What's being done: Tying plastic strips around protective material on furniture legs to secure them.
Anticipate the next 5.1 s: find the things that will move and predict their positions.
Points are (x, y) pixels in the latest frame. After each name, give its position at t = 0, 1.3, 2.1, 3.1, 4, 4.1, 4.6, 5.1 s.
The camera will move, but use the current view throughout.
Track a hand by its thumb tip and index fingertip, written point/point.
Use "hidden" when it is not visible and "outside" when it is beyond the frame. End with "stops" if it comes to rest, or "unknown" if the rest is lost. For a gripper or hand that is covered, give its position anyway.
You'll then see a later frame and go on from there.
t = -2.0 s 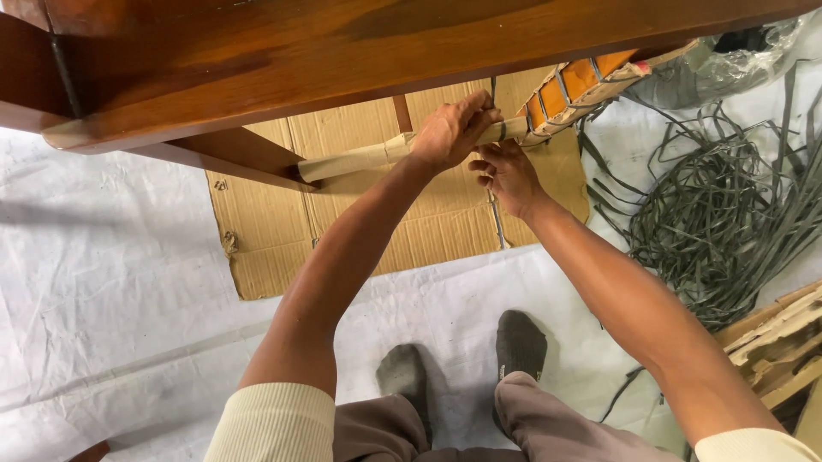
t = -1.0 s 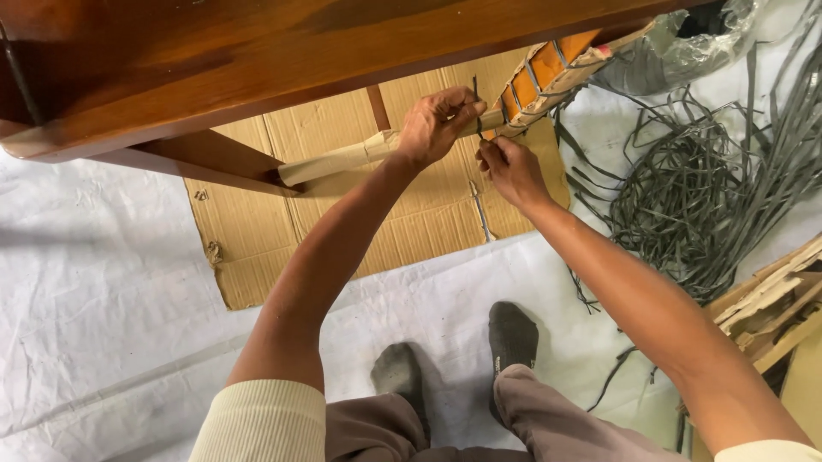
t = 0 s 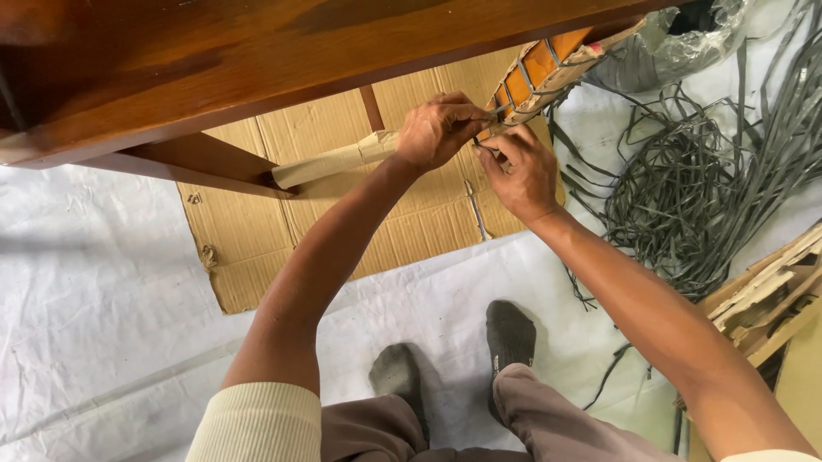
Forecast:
dark plastic strip: (478, 133) (471, 128) (475, 117) stops
left hand: (484, 124)/(485, 118) (465, 94)/(461, 98) (476, 117)/(471, 116) (465, 124)/(466, 117) (474, 125)/(466, 119) (472, 121)/(468, 117) (471, 120)/(472, 116) (468, 106)/(467, 110)
right hand: (477, 151)/(486, 149) (489, 177)/(483, 168) (472, 148)/(474, 139) (475, 128)/(480, 123) (479, 126)/(478, 130) (479, 126)/(476, 127) (483, 122)/(479, 126) (476, 129)/(476, 129)

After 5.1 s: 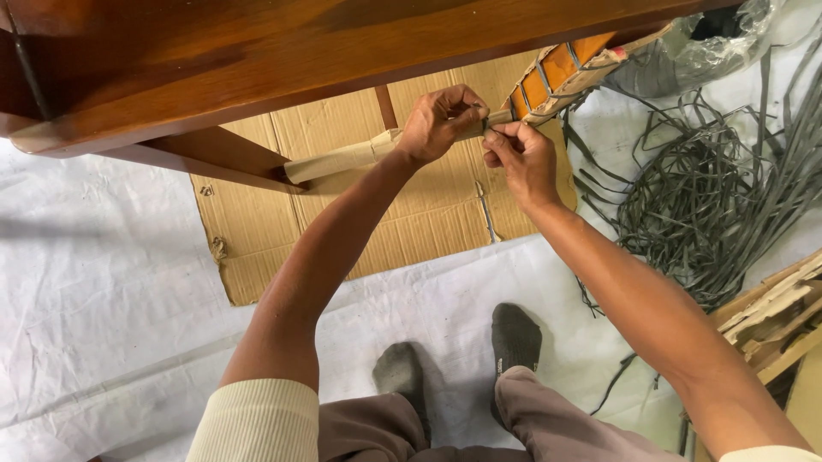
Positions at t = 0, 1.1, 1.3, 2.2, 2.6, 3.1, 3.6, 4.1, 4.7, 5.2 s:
left hand: (483, 110)/(482, 113) (476, 107)/(471, 112) (479, 112)/(474, 118) (480, 129)/(485, 119) stops

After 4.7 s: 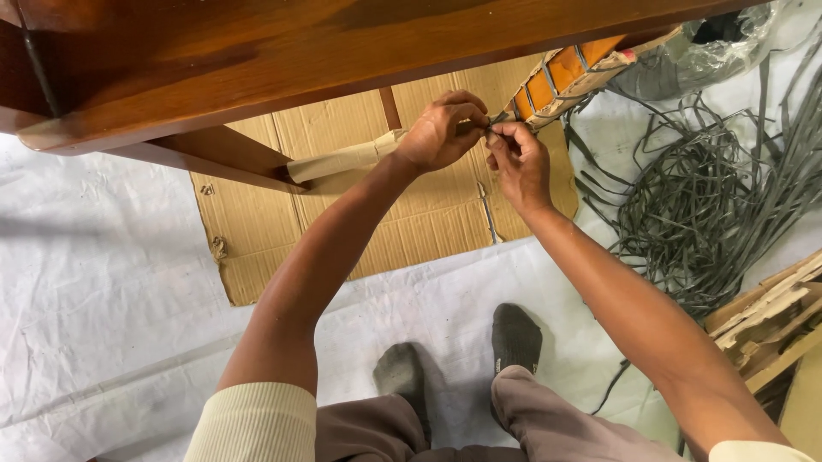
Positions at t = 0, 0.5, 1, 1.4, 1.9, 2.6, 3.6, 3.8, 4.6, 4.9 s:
left hand: (481, 131)/(481, 124) (478, 131)/(480, 127) (478, 132)/(481, 124) (481, 132)/(481, 127) (477, 131)/(477, 128) (477, 125)/(475, 120) (485, 132)/(475, 121) (491, 132)/(472, 117) (501, 131)/(489, 116) (520, 149)/(523, 126)
right hand: (491, 137)/(490, 133) (486, 136)/(489, 135) (487, 137)/(489, 133) (486, 136)/(491, 137) (483, 137)/(489, 137) (483, 149)/(494, 154) (480, 161)/(490, 168) (480, 161)/(489, 168) (517, 189)/(524, 191) (566, 205)/(571, 206)

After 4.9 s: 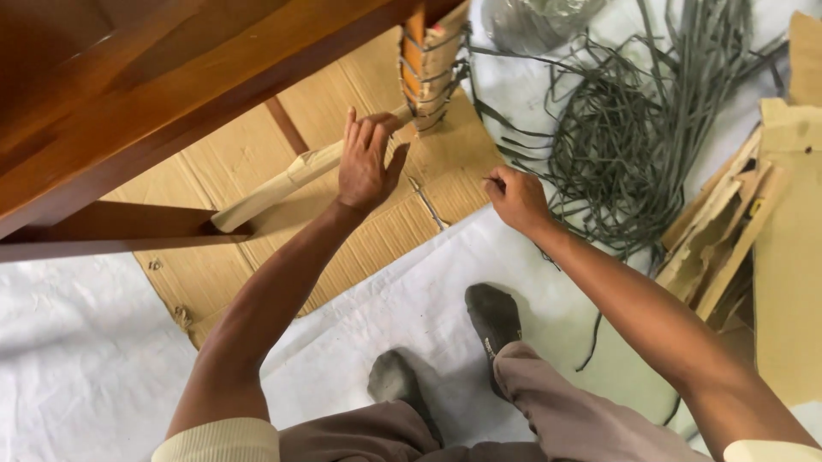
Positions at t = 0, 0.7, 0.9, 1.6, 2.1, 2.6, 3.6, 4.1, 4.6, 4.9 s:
dark plastic strip: hidden hidden (559, 175) (460, 203) (432, 205) (408, 194) (381, 179) (358, 170) (355, 172) (348, 176)
left hand: (408, 145)/(401, 124) (466, 228)/(461, 225) (465, 227)/(461, 224) (453, 203)/(451, 204) (427, 207)/(425, 213) (387, 193)/(380, 199) (346, 162)/(333, 151) (344, 155)/(332, 158) (337, 145)/(335, 147) (331, 147)/(329, 144)
right hand: (483, 181)/(491, 181) (561, 187)/(565, 170) (561, 186)/(562, 168) (463, 228)/(455, 220) (442, 220)/(439, 207) (422, 191)/(432, 194) (393, 184)/(392, 189) (367, 170)/(357, 157) (366, 177)/(357, 171) (353, 195)/(353, 202)

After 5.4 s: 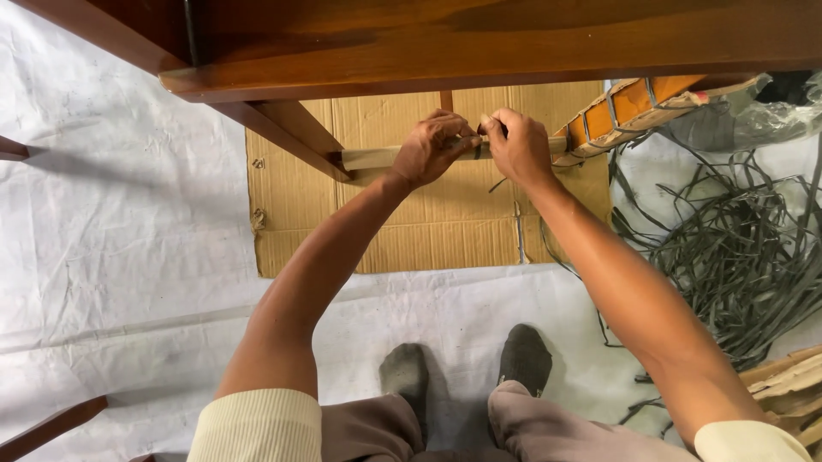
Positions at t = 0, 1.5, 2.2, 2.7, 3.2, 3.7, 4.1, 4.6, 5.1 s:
dark plastic strip: (478, 148) (476, 156) (474, 157) (469, 163) (473, 157) (482, 150) (477, 152) stops
right hand: (482, 117)/(491, 130) (472, 168)/(470, 161) (467, 187)/(465, 186) (470, 189)/(469, 184) (472, 172)/(474, 166) (490, 147)/(497, 143) (485, 151)/(487, 150) (481, 155)/(478, 160) (485, 150)/(482, 157)

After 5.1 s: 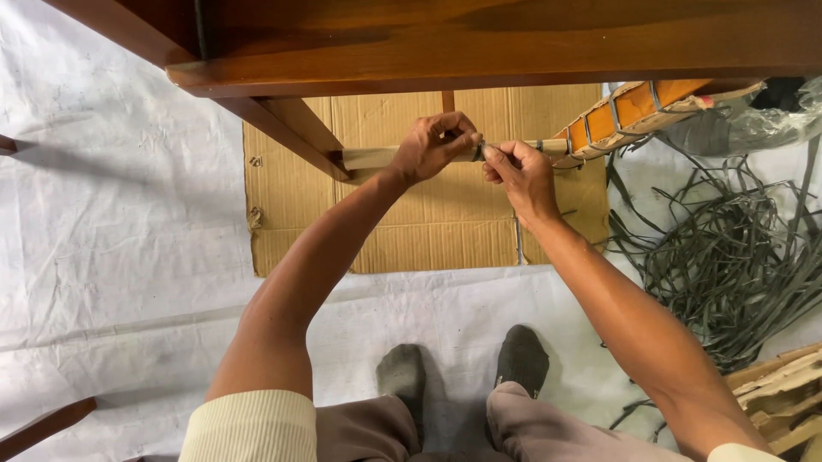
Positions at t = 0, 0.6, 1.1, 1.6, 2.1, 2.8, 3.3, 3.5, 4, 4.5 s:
left hand: (478, 137)/(472, 143) (465, 120)/(454, 126) (471, 124)/(467, 131) (474, 136)/(475, 140) (479, 153)/(477, 143) (474, 155)/(473, 151) (476, 153)/(471, 146) (475, 154)/(471, 146) (475, 148)/(470, 142) (469, 154)/(471, 149)
right hand: (489, 149)/(486, 156) (489, 174)/(487, 172) (494, 165)/(486, 161) (478, 154)/(475, 153) (481, 150)/(486, 153) (489, 146)/(496, 145) (482, 152)/(484, 144) (483, 151)/(485, 146) (483, 158)/(477, 154) (480, 158)/(474, 154)

